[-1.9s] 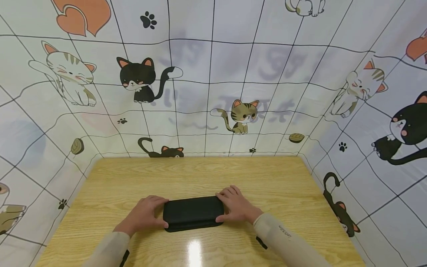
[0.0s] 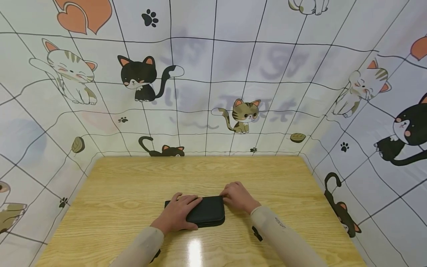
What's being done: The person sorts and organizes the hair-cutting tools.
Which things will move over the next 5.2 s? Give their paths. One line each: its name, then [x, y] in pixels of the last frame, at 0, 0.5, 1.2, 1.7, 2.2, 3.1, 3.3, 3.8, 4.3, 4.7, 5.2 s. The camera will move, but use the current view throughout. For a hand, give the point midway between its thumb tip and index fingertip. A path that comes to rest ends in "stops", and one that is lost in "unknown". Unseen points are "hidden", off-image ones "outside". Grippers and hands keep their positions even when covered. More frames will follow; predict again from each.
right hand: [224, 199] [225, 199] [227, 200] [226, 199] [228, 201] [228, 197] [228, 197] [229, 197] [229, 198] [231, 200] [232, 205]

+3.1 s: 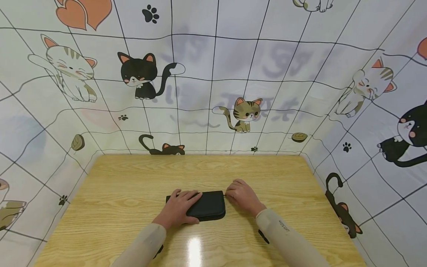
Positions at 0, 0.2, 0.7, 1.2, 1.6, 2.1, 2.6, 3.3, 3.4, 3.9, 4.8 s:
right hand: [229, 196] [229, 196] [229, 197] [230, 198] [231, 200] [232, 204] [231, 211] [225, 218] [224, 219] [219, 220] [218, 217]

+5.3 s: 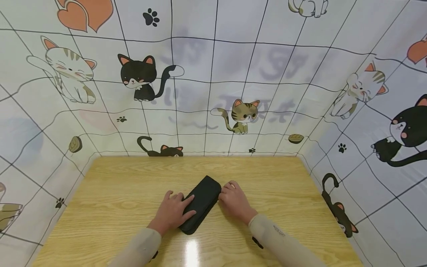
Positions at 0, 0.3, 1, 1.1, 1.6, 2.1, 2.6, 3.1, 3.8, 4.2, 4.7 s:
right hand: [223, 199] [222, 187] [221, 185] [221, 186] [222, 189] [223, 196] [225, 203] [226, 209] [227, 220] [227, 225] [224, 229]

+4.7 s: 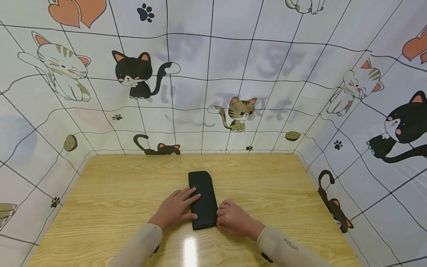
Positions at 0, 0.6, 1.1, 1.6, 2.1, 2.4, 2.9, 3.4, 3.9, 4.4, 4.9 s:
right hand: [221, 226] [219, 228] [219, 229] [218, 230] [212, 233] [205, 234] [203, 233] [208, 233] [226, 215] [241, 201] [248, 194]

